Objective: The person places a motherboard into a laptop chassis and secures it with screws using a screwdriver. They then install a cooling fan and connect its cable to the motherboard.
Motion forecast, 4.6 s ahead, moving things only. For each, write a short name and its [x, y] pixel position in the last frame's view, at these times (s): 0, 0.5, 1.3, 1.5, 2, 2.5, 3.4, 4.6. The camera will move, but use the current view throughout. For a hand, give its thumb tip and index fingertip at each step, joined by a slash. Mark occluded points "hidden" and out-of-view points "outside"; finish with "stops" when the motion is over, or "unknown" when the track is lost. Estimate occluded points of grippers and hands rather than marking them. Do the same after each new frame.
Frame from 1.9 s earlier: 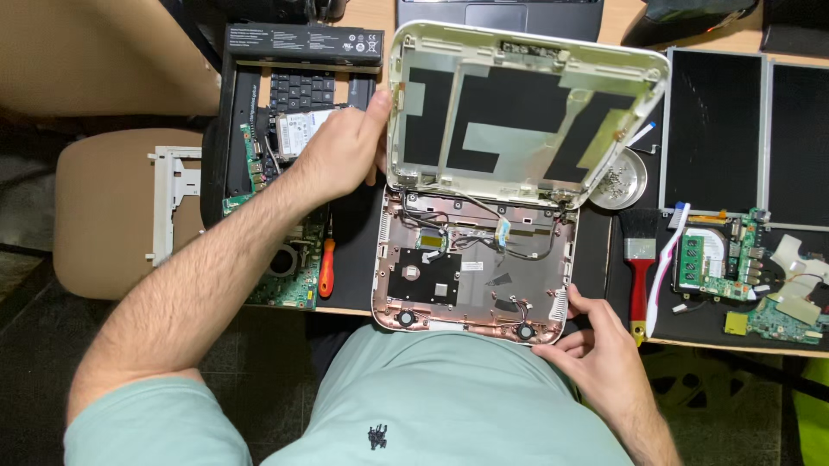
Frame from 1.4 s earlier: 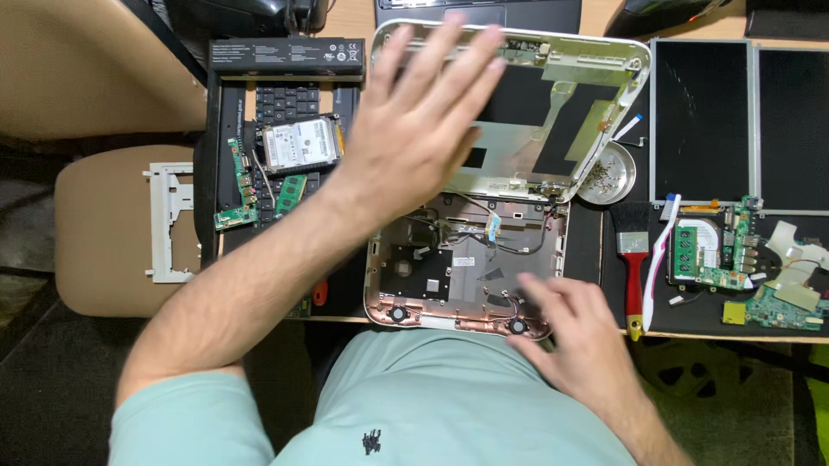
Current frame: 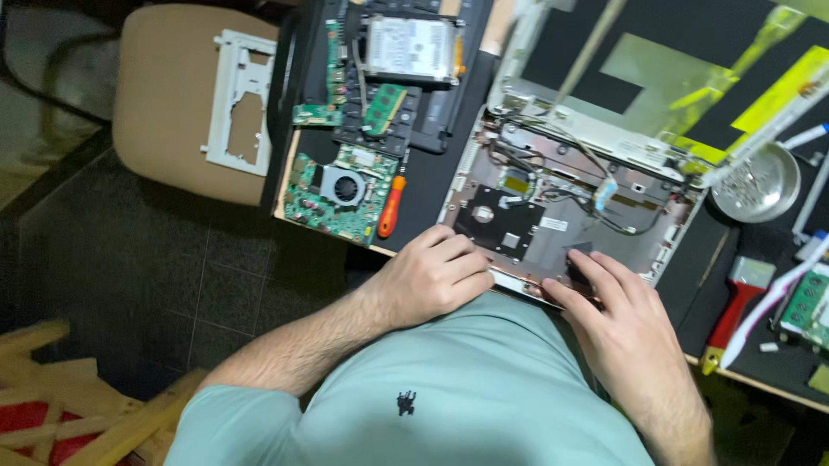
small gray cooling fan: [343, 188] [342, 186] [384, 159] [440, 118] stops
small white-labeled wireless card: [360, 158] [360, 158] [360, 158] [360, 158] [360, 158] [360, 157] [361, 157] [350, 100]
left hand: [490, 268]/[483, 279] [350, 215]/[321, 161] [392, 177]/[374, 133] [450, 137]/[429, 91] [348, 169]/[341, 139] [356, 170]/[349, 146] [350, 160]/[351, 149] [341, 99]/[336, 76]
right hand: [568, 311]/[552, 284] [529, 306]/[524, 287] [526, 304]/[522, 294] [527, 309]/[526, 293] [547, 293]/[548, 289] [536, 293]/[536, 290] [538, 292]/[538, 290] [545, 291]/[544, 289]

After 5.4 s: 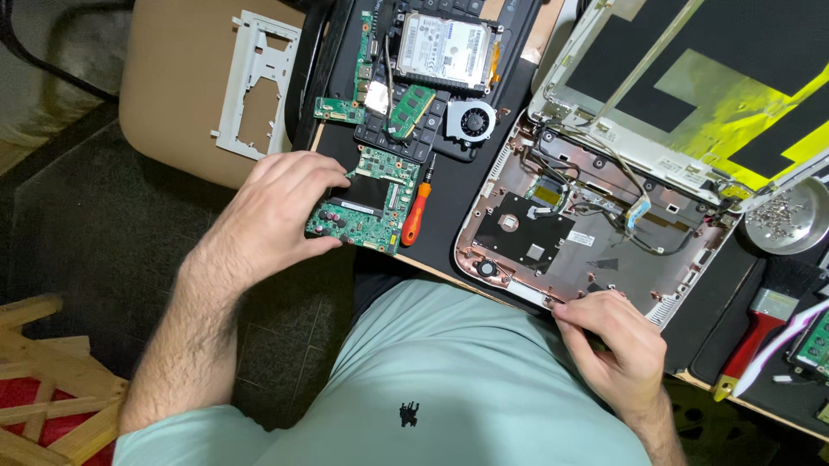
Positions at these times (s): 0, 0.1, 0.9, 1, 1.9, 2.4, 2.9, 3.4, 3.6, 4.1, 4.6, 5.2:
green motherboard with black patch: [365, 199] [365, 201] [484, 274] [499, 281] [509, 272] [503, 269] [501, 269] [512, 257] [508, 253] [493, 252] [539, 245] [543, 229]
black cable bundle with blue tag: [604, 208] [604, 208] [604, 208] [604, 208] [572, 190] [580, 186] [573, 191] [572, 194] [571, 192] [566, 192] [602, 187] [602, 188]
left hand: [336, 251]/[345, 184] [335, 252]/[344, 182] [428, 320]/[427, 265] [442, 325]/[438, 275] [454, 311]/[453, 263] [454, 307]/[452, 261] [457, 308]/[452, 261] [468, 294]/[463, 249] [464, 293]/[457, 246] [453, 293]/[441, 247] [494, 286]/[507, 238] [513, 269]/[528, 215]
right hand: [560, 314]/[560, 314] [558, 312]/[558, 313] [561, 335]/[573, 319] [571, 334]/[582, 317] [598, 192]/[590, 202] [599, 188]/[602, 190] [588, 195]/[591, 209] [582, 196]/[590, 218] [579, 195]/[588, 214] [576, 206]/[581, 216] [605, 184]/[615, 190] [608, 183]/[607, 189]

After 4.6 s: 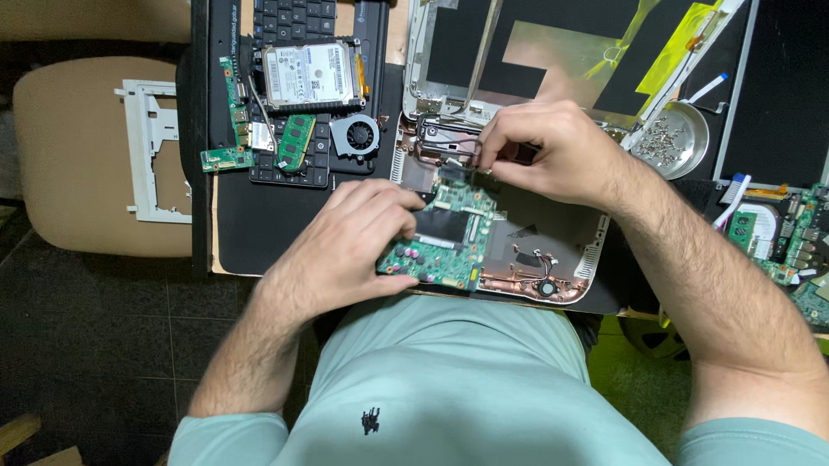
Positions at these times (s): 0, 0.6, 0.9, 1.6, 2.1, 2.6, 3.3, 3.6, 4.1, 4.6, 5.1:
green motherboard with black patch: [440, 234] [446, 217] stops
orange-handled screwdriver: [331, 213] [331, 213] [331, 213] [331, 213] [331, 213] [331, 213] [331, 236] [423, 265] [605, 284] [688, 181] [663, 168]
black cable bundle with blue tag: [482, 166] [482, 166] [482, 167] [463, 166] [508, 179] stops
left hand: [413, 283]/[405, 236] [429, 262]/[423, 209] [427, 250]/[432, 206] [422, 248]/[431, 206] [382, 227]/[382, 220] [377, 235]/[393, 227] [335, 237]/[316, 247] [423, 273]/[412, 279] [450, 246]/[439, 242] [460, 282]/[440, 214] [443, 277]/[405, 278]
right hand: [478, 163]/[487, 167] [484, 161]/[480, 168] [481, 163]/[479, 169] [487, 178]/[471, 177] [544, 299]/[557, 246] [546, 297]/[572, 267] [557, 284]/[552, 289] [486, 301]/[466, 302] [580, 261]/[592, 262] [654, 182]/[680, 168] [638, 171]/[662, 175]

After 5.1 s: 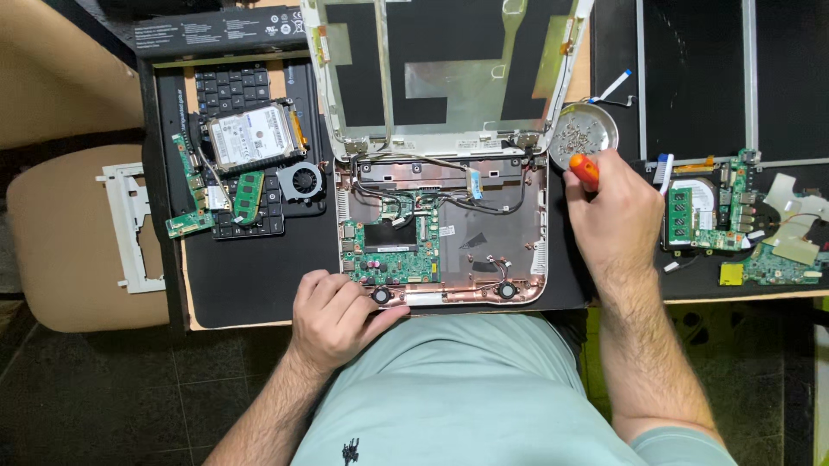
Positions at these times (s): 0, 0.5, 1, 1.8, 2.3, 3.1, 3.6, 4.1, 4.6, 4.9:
orange-handled screwdriver: [584, 170] [581, 236] [588, 261] [596, 276] [660, 263] [621, 227] [617, 218] [597, 253] [590, 245] [612, 235]
round metal dish of screws: [583, 137] [574, 194] [576, 218] [578, 222] [578, 222] [579, 220] stops
left hand: [406, 304]/[371, 311] [400, 310]/[362, 319] [390, 289]/[363, 300] [381, 282]/[359, 302] [379, 280]/[357, 302] stops
right hand: [569, 176]/[588, 176] [564, 232]/[569, 233] [570, 253]/[577, 262] [571, 254]/[592, 277] [637, 249]/[628, 269] [564, 243]/[620, 218] [564, 241]/[611, 200] [557, 269]/[588, 247] [544, 265]/[582, 247] [567, 251]/[597, 226]

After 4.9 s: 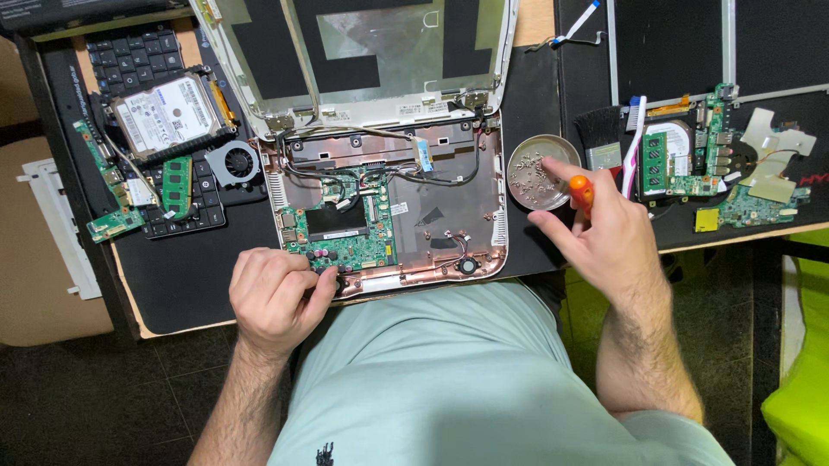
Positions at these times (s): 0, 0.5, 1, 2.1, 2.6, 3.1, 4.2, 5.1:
orange-handled screwdriver: [582, 193] [555, 189] [592, 195] [595, 203] [595, 189] [595, 182] [614, 163] [621, 164]
right hand: [536, 213]/[567, 184] [515, 216]/[554, 193] [540, 215]/[572, 185] [552, 216]/[576, 189] [545, 201]/[582, 184] [542, 200]/[576, 171] [581, 151]/[619, 147] [599, 153]/[637, 153]

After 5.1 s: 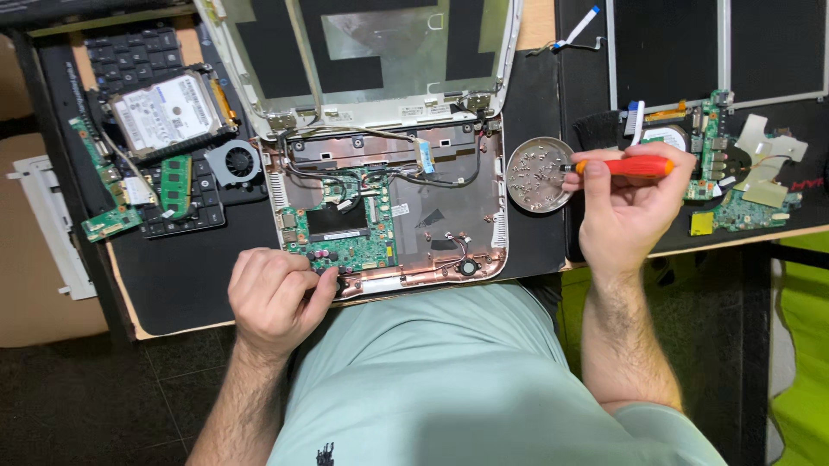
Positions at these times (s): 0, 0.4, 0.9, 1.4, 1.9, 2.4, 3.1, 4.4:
orange-handled screwdriver: [619, 167] [558, 190] [460, 221] [457, 231] [456, 238] [444, 257] [420, 256] [411, 257]
left hand: [334, 264]/[311, 287] [333, 264]/[315, 282] [390, 257]/[383, 242] [382, 255]/[384, 254] [382, 256]/[384, 255] [380, 261]/[383, 257] [368, 292]/[363, 277] [371, 289]/[367, 273]
right hand: [597, 157]/[635, 157] [537, 188]/[575, 157] [441, 230]/[472, 180] [435, 241]/[470, 200] [431, 246]/[465, 216] [417, 262]/[447, 237] [400, 263]/[412, 229] [389, 261]/[407, 248]

